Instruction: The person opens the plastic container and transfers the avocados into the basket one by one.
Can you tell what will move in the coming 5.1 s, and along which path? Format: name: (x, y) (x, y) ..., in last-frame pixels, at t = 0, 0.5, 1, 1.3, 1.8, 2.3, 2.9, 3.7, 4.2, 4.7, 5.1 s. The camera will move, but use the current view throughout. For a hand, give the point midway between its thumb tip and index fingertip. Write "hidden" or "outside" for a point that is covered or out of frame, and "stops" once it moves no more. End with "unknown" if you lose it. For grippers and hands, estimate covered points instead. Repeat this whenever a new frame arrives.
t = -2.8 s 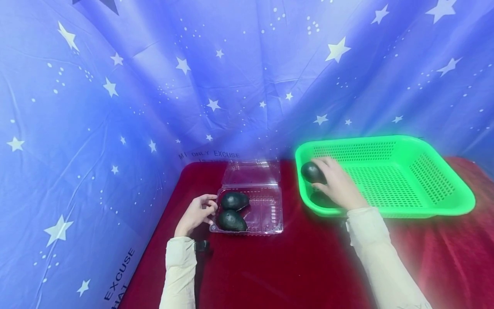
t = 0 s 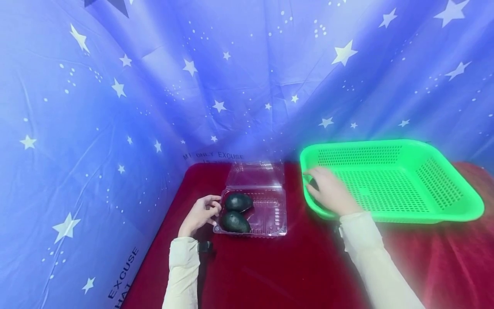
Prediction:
right hand: (312, 178) (297, 182) (285, 189) (279, 194) (267, 201) (255, 209) (247, 215) (241, 217) (238, 219) (236, 221) (235, 222)

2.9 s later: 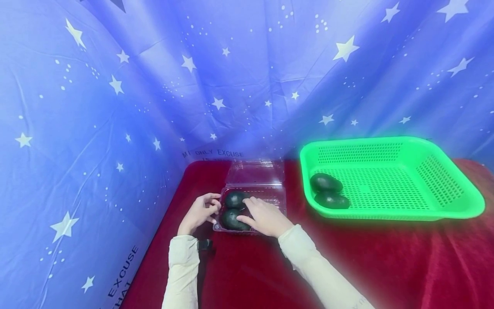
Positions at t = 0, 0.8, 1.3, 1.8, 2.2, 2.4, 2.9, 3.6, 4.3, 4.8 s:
dark green avocado: (235, 220) (235, 220) (234, 219) (234, 220) (235, 220) (235, 220) (240, 217) (250, 206) (264, 196) (276, 190)
right hand: (246, 212) (241, 214) (238, 216) (236, 219) (235, 220) (236, 219) (241, 216) (252, 206) (266, 196) (279, 189)

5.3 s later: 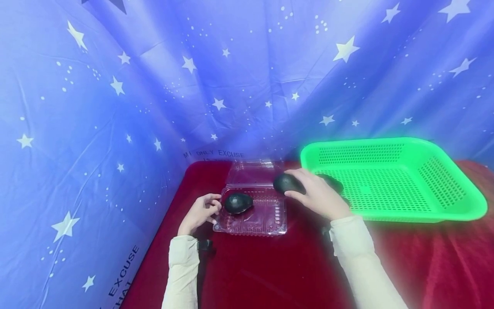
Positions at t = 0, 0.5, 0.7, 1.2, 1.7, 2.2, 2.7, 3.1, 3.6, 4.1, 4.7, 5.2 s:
dark green avocado: (289, 185) (295, 182) (297, 181) (305, 180) (314, 181) (323, 180) (334, 180) (341, 182) (348, 185) (354, 188) (358, 192) (357, 194)
right hand: (291, 182) (298, 179) (300, 179) (307, 178) (316, 178) (326, 178) (336, 179) (344, 179) (350, 181) (357, 184) (361, 189) (360, 191)

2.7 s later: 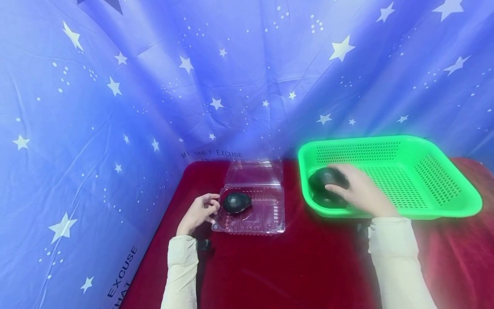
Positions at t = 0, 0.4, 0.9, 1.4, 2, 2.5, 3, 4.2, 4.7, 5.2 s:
dark green avocado: (331, 179) (338, 180) (345, 183) (351, 185) (355, 189) (354, 192) (355, 193) hidden (357, 200) (357, 200)
right hand: (333, 177) (341, 178) (347, 179) (354, 182) (358, 187) (358, 189) (357, 192) (340, 180) (316, 182) (299, 187)

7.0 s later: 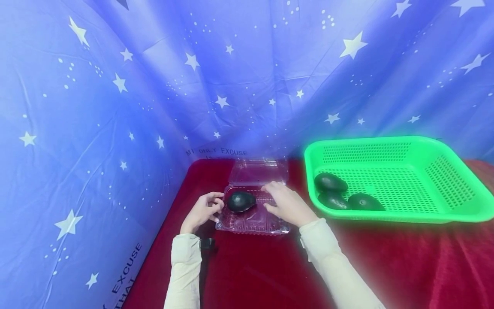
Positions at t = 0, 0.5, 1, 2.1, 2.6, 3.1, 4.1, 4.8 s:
right hand: (269, 199) (262, 203) (255, 204) (243, 208) (242, 208) (243, 205) (242, 208) (252, 204)

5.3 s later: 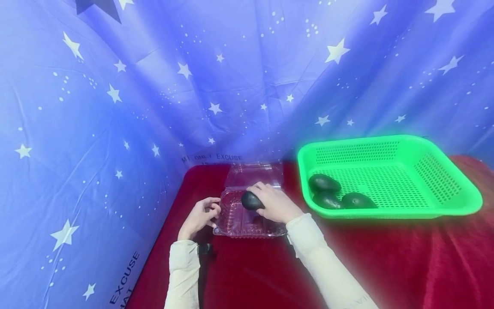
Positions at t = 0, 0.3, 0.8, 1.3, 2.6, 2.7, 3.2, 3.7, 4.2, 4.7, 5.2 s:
dark green avocado: (253, 200) (258, 195) (267, 191) (276, 187) (300, 179) (303, 178) (313, 177) (326, 174) (339, 174) (351, 173) (354, 178)
right hand: (258, 202) (263, 196) (272, 191) (282, 187) (306, 178) (308, 178) (317, 176) (332, 173) (345, 172) (357, 172) (359, 176)

